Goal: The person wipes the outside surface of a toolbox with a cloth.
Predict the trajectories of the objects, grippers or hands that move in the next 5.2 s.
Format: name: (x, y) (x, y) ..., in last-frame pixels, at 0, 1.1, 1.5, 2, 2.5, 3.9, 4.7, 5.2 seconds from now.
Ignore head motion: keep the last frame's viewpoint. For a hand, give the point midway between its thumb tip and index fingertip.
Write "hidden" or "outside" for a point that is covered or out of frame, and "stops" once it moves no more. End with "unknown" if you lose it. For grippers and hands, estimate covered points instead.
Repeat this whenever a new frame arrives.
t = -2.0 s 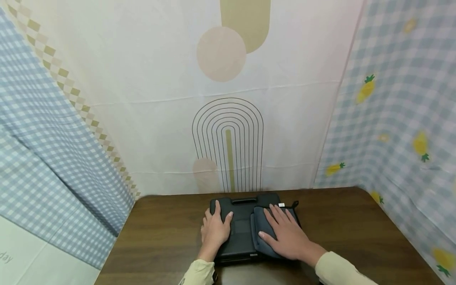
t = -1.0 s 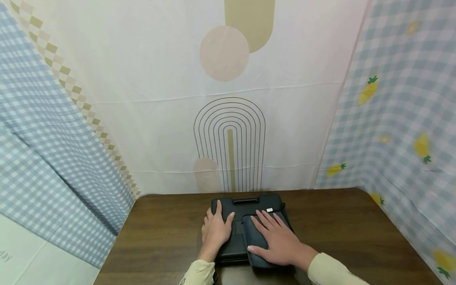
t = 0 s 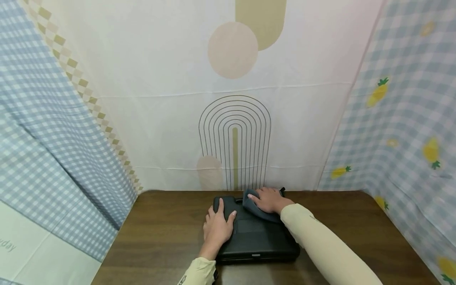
gray and pink cleaning cloth: (263, 205) (273, 202) (279, 204) (284, 207) (290, 235) (275, 250) (261, 241) (265, 219)
right hand: (254, 193) (266, 186) (278, 187) (282, 190) (290, 211) (259, 243) (253, 229) (264, 202)

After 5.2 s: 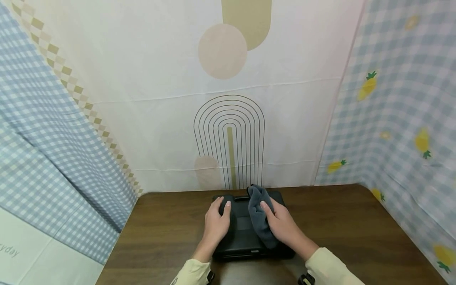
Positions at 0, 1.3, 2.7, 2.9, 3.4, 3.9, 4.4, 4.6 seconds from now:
gray and pink cleaning cloth: (262, 215) (237, 222) (193, 210) (192, 211) (217, 221) (224, 234) stops
left hand: (228, 199) (248, 205) (195, 207) (195, 208) (215, 220) (246, 237) (241, 228) (241, 227)
right hand: (261, 198) (237, 207) (269, 191) stops

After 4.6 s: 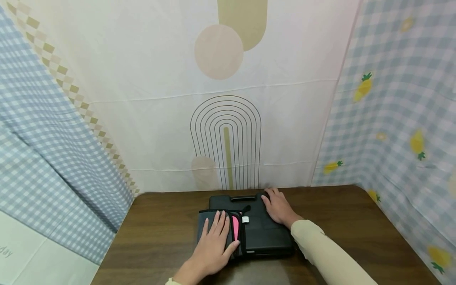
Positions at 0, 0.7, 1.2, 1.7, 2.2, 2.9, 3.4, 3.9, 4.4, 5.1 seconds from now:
gray and pink cleaning cloth: (220, 234) (229, 229) (233, 214) (232, 211) (231, 208) (220, 208) (217, 214) (217, 232) (217, 249) (225, 242)
left hand: (237, 227) (250, 223) (251, 210) unknown

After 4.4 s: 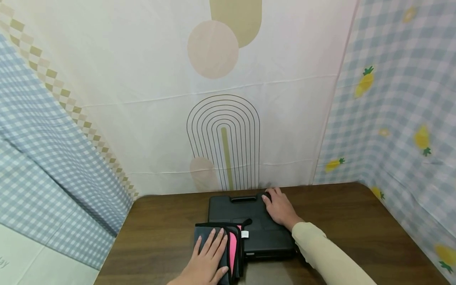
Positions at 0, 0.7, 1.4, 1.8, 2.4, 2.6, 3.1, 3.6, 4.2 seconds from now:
gray and pink cleaning cloth: (217, 253) (225, 246) hidden hidden (233, 214) (231, 209) (232, 207) (229, 207) (221, 211)
left hand: (231, 249) (244, 242) unknown

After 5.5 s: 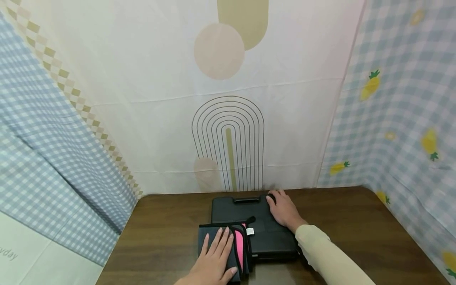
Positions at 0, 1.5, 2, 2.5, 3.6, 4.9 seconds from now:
gray and pink cleaning cloth: (223, 253) (240, 246) (237, 236) (230, 209) (225, 205) (217, 208)
left hand: (239, 248) (261, 238) (256, 226) (244, 201) (235, 193) (219, 194)

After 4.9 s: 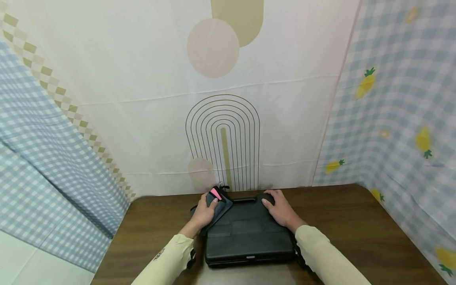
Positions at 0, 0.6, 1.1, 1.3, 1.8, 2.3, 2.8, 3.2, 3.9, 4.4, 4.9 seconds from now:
gray and pink cleaning cloth: (213, 209) (212, 220) (211, 244) (211, 244) (213, 251) (227, 250) (234, 250) (238, 248) (239, 237) (238, 218) (231, 208)
left hand: (214, 195) (212, 207) (211, 233) (212, 237) (227, 249) (246, 251) (254, 250) (260, 244) (261, 229) (255, 210) (247, 199)

